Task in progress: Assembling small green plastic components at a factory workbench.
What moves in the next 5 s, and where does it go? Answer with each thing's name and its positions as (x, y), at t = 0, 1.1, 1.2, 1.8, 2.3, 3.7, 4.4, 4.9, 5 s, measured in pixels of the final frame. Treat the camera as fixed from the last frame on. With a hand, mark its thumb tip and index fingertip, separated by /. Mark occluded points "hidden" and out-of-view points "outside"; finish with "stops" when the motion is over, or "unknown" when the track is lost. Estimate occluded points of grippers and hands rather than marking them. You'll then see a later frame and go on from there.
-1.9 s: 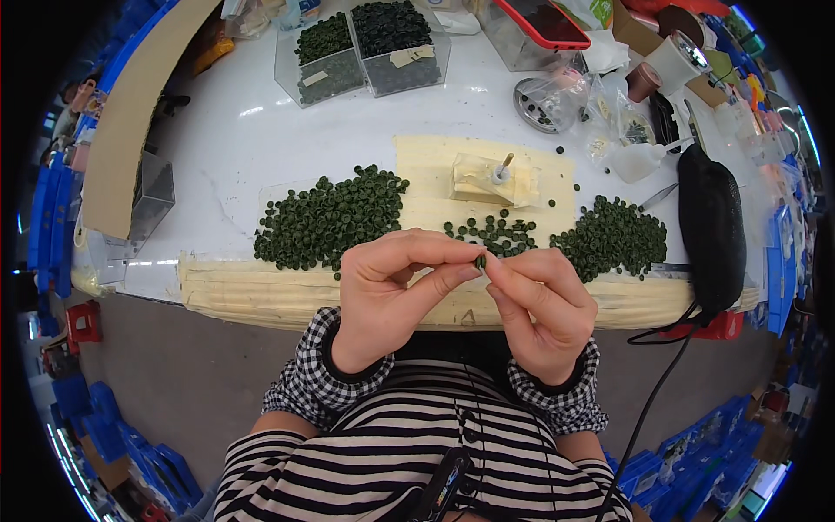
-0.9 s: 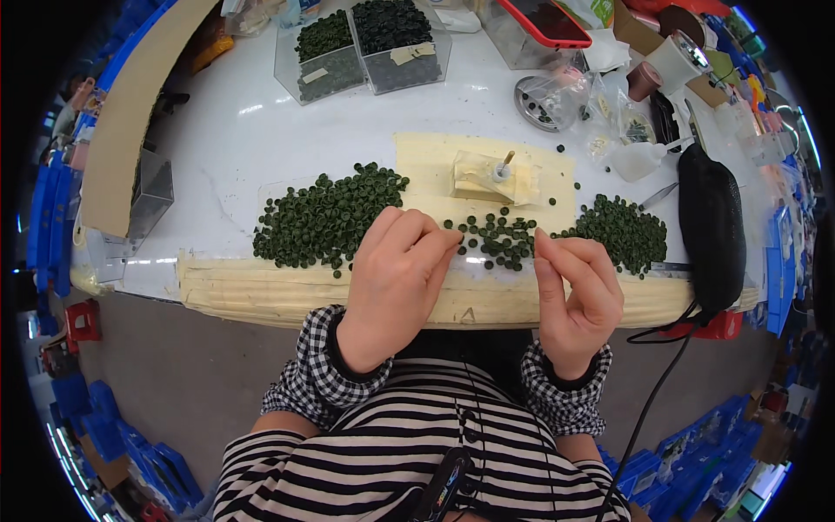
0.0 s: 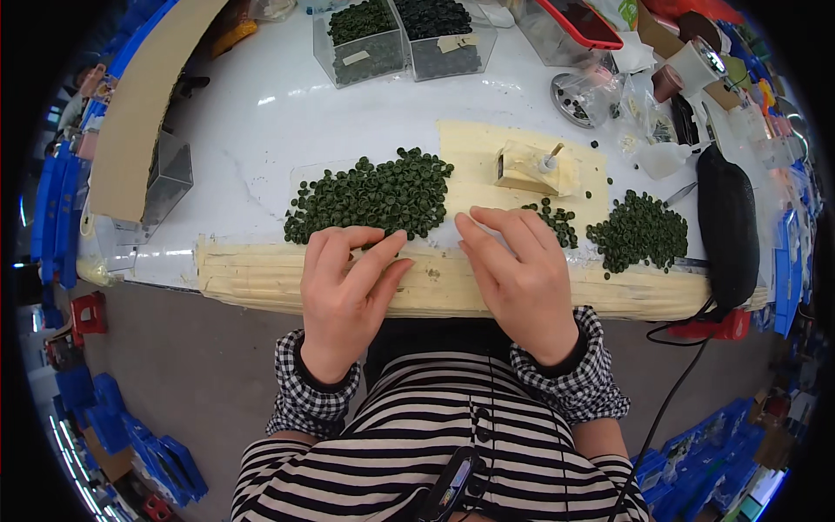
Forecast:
thin glue applicator with wooden handle: (556, 150) (556, 150) (556, 150) (556, 150) (556, 150) (552, 151) (552, 179) (571, 151) (560, 149)
small green plastic disc: hidden hidden hidden (461, 222) hidden (492, 203) (504, 212) stops
left hand: (395, 265)/(397, 236) (386, 235)/(388, 192) (376, 230)/(383, 187) (378, 209)/(407, 179) (440, 232)/(469, 220) (474, 204)/(492, 192) (488, 209)/(506, 196) (483, 212)/(499, 199) (483, 213)/(497, 198)
right hand: (477, 251)/(470, 219) (449, 242)/(443, 226) (449, 239)/(444, 223) (479, 228)/(479, 216) (483, 245)/(483, 219) (558, 163)/(564, 153) (560, 172)/(550, 171) (581, 146)/(588, 147) (566, 152)/(576, 144)

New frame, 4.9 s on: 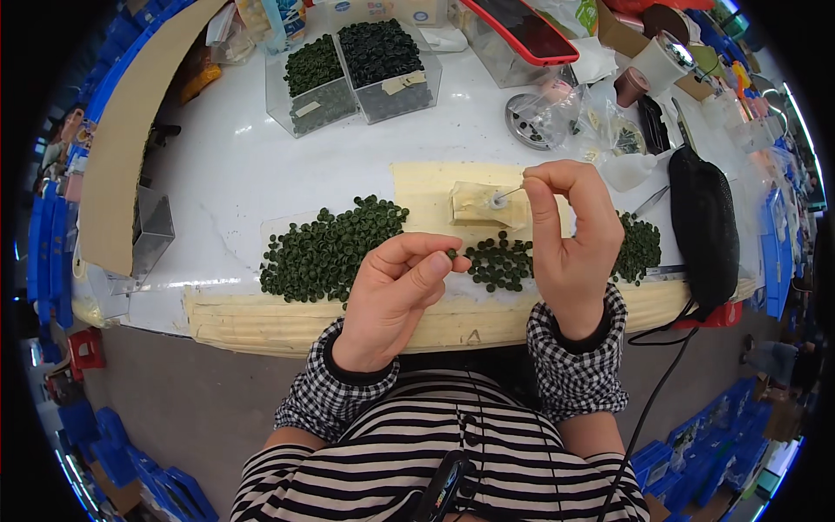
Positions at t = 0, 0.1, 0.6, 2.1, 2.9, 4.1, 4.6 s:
thin glue applicator with wooden handle: (517, 189) (508, 186) (500, 187) stops
small green plastic disc: (451, 253) (451, 254) (445, 260) (467, 264) stops
left hand: (435, 257)/(451, 242) (435, 258)/(450, 240) (431, 262)/(442, 250) (455, 277)/(459, 254) stops
right hand: (529, 181)/(536, 180) (515, 186)/(525, 177) (595, 222)/(602, 220) (473, 272)/(481, 262) (472, 284)/(470, 259) (475, 292)/(473, 263) (473, 295)/(471, 266)

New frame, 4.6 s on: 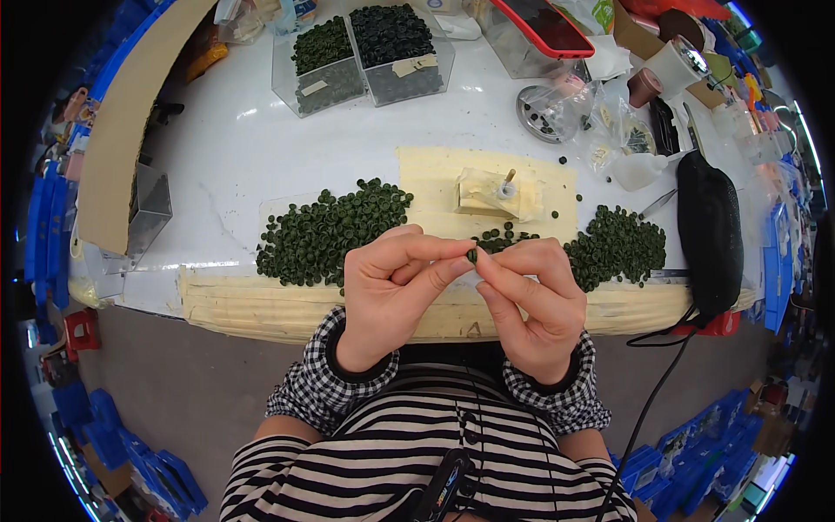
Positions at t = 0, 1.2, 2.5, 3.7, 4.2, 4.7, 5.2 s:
left hand: (463, 267)/(467, 239) (464, 269)/(467, 241) (465, 268)/(469, 242) (452, 268)/(461, 251) (427, 250)/(444, 217) (405, 224)/(447, 226) (417, 221)/(456, 227)

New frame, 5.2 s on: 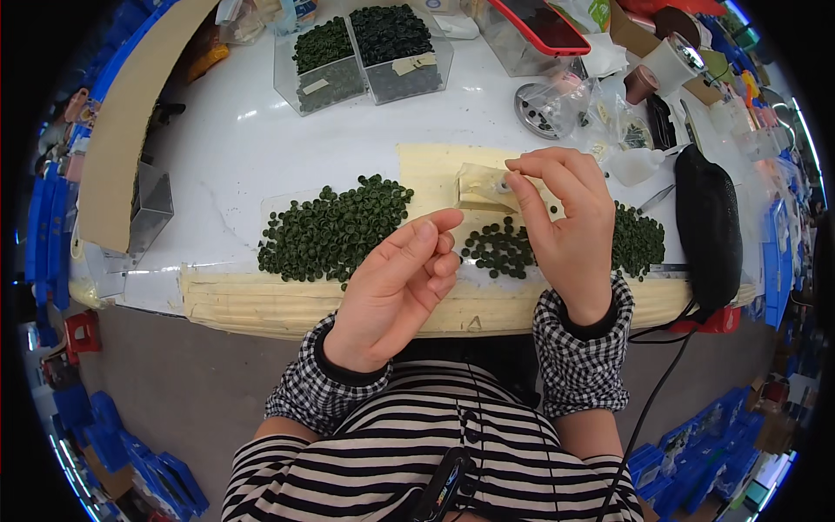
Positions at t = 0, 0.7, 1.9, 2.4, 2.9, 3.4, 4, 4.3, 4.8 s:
thin glue applicator with wooden handle: (509, 171) (533, 175) (491, 236) (524, 193) (525, 211) (500, 229) (518, 176) stops
left hand: (417, 215)/(455, 220) (424, 238)/(443, 227) (434, 243)/(467, 234) (435, 244)/(465, 235) (435, 241)/(463, 234) (433, 242)/(462, 236) (425, 241)/(447, 228) (420, 236)/(444, 225) (431, 241)/(452, 223)
right hand: (517, 180)/(524, 170) (546, 178)/(553, 165) (498, 224)/(503, 217) (531, 193)/(538, 188) (527, 202)/(534, 196) (510, 208)/(511, 206) (566, 180)/(575, 169) (604, 199)/(608, 194) (586, 203)/(590, 194)

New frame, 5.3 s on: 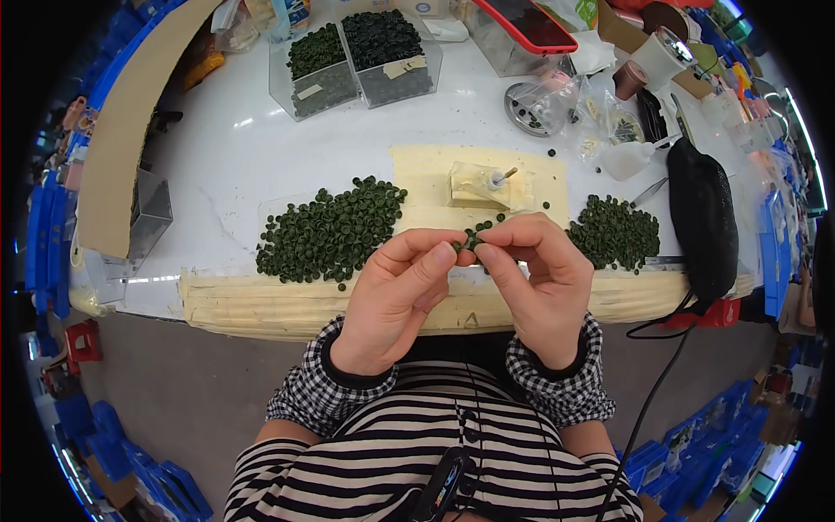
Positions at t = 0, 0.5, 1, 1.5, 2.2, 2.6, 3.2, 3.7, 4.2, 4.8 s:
small green plastic disc: (457, 247) (463, 246) (456, 245) (461, 256) (463, 260) (468, 261) (463, 254) (465, 258) stops
left hand: (436, 248)/(458, 236) (442, 250)/(458, 236) (437, 249)/(450, 232) (455, 270)/(454, 242) stops
right hand: (484, 252)/(485, 235) (471, 263)/(472, 241) (460, 274)/(458, 249) (464, 287)/(463, 259) (470, 285)/(467, 253) (469, 285)/(468, 256) (470, 279)/(467, 251) (470, 282)/(467, 255) (472, 285)/(469, 257) (470, 288)/(465, 259)

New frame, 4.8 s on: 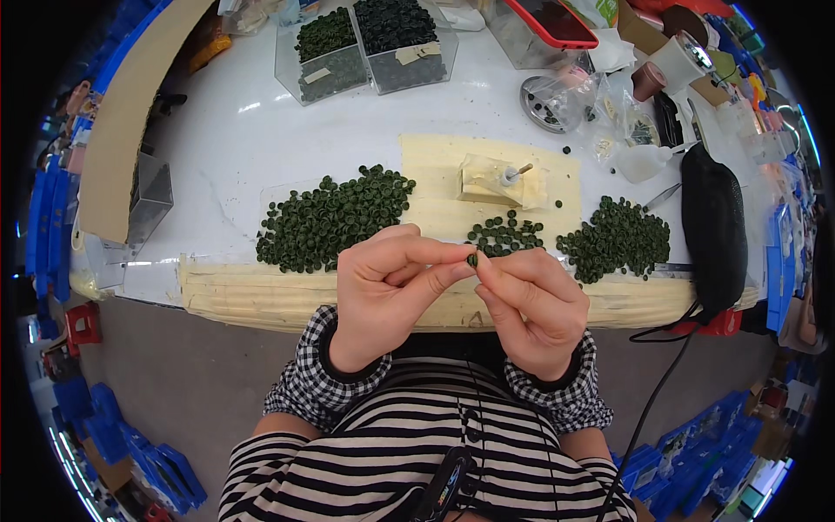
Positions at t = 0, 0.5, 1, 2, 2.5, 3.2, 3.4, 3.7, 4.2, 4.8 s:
small green plastic disc: (472, 260) (474, 256) (476, 260) (481, 262) (482, 263) (483, 266) (484, 265) (484, 265) (444, 242) hidden
left hand: (462, 271)/(465, 247) (464, 270)/(465, 241) (462, 275)/(467, 246) (468, 274)/(471, 247) (466, 273)/(475, 246) (462, 274)/(472, 251) (467, 275)/(474, 248) (467, 275)/(474, 248) (433, 249)/(439, 236) (334, 191)/(423, 174)
right hand: (478, 287)/(475, 258) (479, 283)/(480, 253) (481, 285)/(481, 258) (488, 284)/(485, 258) (490, 285)/(487, 260) (489, 285)/(486, 262) (490, 285)/(488, 259) (489, 286)/(486, 260) (525, 257)/(530, 229) (496, 267)/(496, 247)

